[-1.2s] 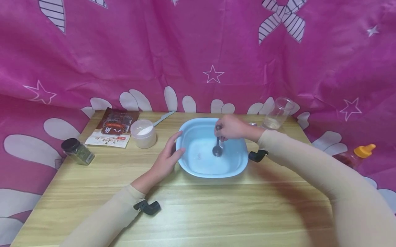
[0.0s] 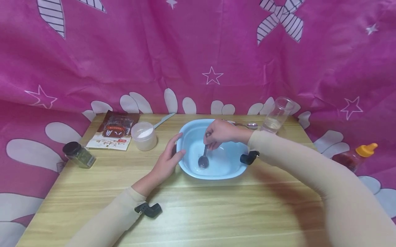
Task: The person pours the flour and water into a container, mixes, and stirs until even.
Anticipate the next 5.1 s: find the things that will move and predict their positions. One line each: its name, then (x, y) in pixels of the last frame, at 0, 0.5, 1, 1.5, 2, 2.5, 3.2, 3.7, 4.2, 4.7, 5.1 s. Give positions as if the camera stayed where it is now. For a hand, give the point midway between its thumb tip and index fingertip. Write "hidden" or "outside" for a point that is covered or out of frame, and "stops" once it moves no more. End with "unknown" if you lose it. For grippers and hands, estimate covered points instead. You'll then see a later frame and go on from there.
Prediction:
small dark metal spoon: (205, 154) (204, 144) (211, 138) (220, 139) (210, 153) (202, 139) (207, 138) (211, 145) (204, 157) (201, 150) (218, 147)
right hand: (201, 143) (202, 137) (207, 130) (213, 130) (205, 142) (201, 133) (204, 132) (206, 136) (200, 145) (199, 140) (212, 138)

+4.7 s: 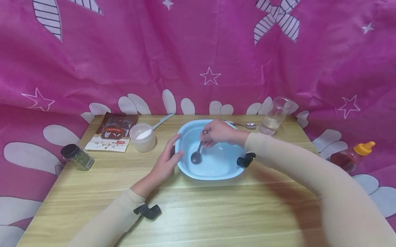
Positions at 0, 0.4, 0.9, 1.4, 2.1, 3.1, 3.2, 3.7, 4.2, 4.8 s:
small dark metal spoon: (199, 150) (217, 148) (206, 157) (207, 139) (217, 134) (206, 143) (208, 152) (217, 134) (210, 158) (202, 141)
right hand: (198, 140) (210, 138) (201, 146) (203, 132) (209, 128) (202, 135) (203, 142) (210, 128) (202, 148) (198, 135)

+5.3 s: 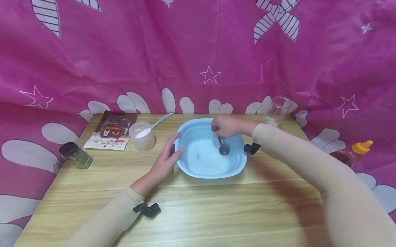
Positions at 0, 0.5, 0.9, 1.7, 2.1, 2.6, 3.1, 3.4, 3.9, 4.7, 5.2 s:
small dark metal spoon: (220, 141) (202, 139) (216, 148) (219, 137) (195, 148) (217, 135) (199, 147) (208, 134) (219, 150) (213, 135) (209, 157)
right hand: (210, 136) (198, 132) (208, 138) (208, 131) (191, 140) (210, 130) (195, 139) (203, 129) (209, 143) (207, 133) (202, 150)

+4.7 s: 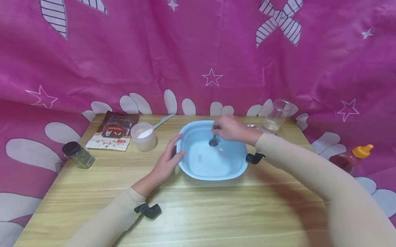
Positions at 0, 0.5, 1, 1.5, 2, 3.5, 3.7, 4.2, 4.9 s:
small dark metal spoon: (215, 137) (210, 158) (221, 137) (210, 161) (210, 138) (227, 138) (229, 138) (243, 135) (263, 134)
right hand: (209, 134) (204, 151) (214, 133) (201, 154) (205, 134) (224, 138) (229, 138) (246, 136) (268, 132)

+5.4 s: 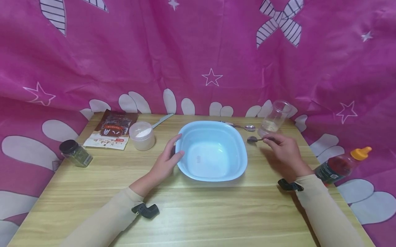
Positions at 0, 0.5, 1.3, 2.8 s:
small dark metal spoon: (260, 139) (257, 143) (255, 144) (253, 143)
right hand: (260, 139) (257, 147) (256, 152) (247, 142)

